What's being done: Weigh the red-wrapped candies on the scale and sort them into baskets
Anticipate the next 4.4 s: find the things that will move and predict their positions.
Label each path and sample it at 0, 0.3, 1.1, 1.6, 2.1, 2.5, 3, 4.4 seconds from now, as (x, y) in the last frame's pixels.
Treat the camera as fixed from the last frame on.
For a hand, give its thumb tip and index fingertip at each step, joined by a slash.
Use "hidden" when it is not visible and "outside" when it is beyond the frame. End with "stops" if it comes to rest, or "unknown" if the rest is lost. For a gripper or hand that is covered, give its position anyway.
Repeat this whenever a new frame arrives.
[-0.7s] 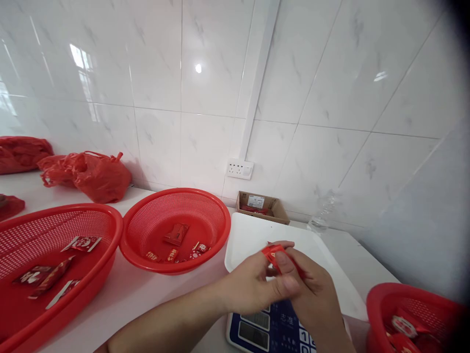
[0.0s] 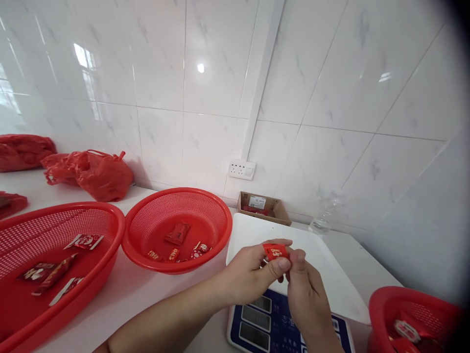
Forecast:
red candy packet with gold lettering: (275, 252) (271, 253) (273, 259) (273, 257) (275, 257) (271, 252) (280, 255) (284, 245)
left hand: (290, 258)/(299, 255) (283, 254)/(282, 272) (294, 260)/(285, 285) (277, 247)/(273, 281) (274, 243)/(269, 275) (273, 245)/(263, 268) (282, 258)/(279, 275) (287, 249)/(277, 249)
right hand: (293, 248)/(270, 267) (289, 248)/(274, 267) (266, 263)/(257, 242) (267, 262)/(260, 228) (265, 259)/(255, 237) (277, 254)/(268, 273) (290, 252)/(279, 274) (276, 248)/(272, 253)

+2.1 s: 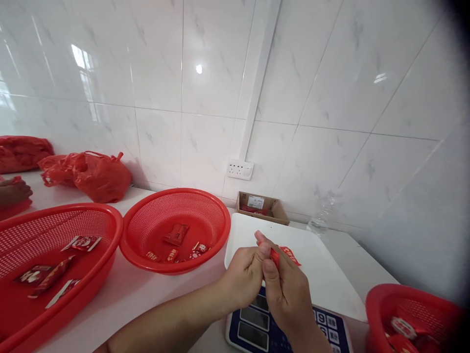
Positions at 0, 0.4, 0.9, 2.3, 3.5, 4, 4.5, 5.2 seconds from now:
red candy packet with gold lettering: (272, 256) (268, 251) (277, 253) (282, 244) (283, 254) (286, 251) (281, 246) (262, 256)
left hand: (272, 242)/(267, 274) (271, 244)/(261, 267) (279, 257)/(276, 274) (284, 248)/(274, 248) (294, 266)/(295, 247) (283, 251)/(297, 247) (274, 240)/(294, 257) (275, 240)/(268, 242)
right hand: (263, 258)/(253, 236) (274, 252)/(266, 272) (287, 250)/(276, 272) (274, 247)/(270, 252) (275, 248)/(273, 273) (284, 243)/(276, 271) (272, 246)/(270, 271) (262, 247)/(264, 265)

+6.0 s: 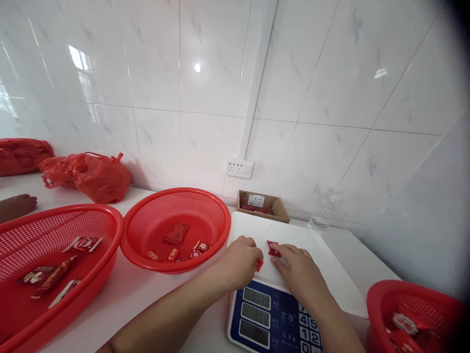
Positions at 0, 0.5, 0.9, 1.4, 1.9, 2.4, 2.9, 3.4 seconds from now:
red candy packet with gold lettering: (259, 264) (259, 264) (260, 262) (273, 249) (277, 266) (273, 264) (281, 284) (269, 265)
red candy packet with gold lettering: hidden (290, 257) (292, 250) (283, 241) (293, 255) (296, 256) (279, 259) (265, 243)
left hand: (255, 259)/(262, 266) (254, 258)/(262, 260) (260, 256)/(264, 257) (288, 252)/(284, 272) (306, 285)/(277, 291) (294, 265)/(276, 286) (298, 264)/(276, 279) (276, 241)/(271, 268)
right hand: (275, 257)/(269, 246) (282, 252)/(277, 241) (291, 249)/(281, 241) (285, 239)/(279, 228) (279, 248)/(282, 279) (279, 249)/(279, 276) (287, 243)/(285, 275) (268, 259)/(275, 288)

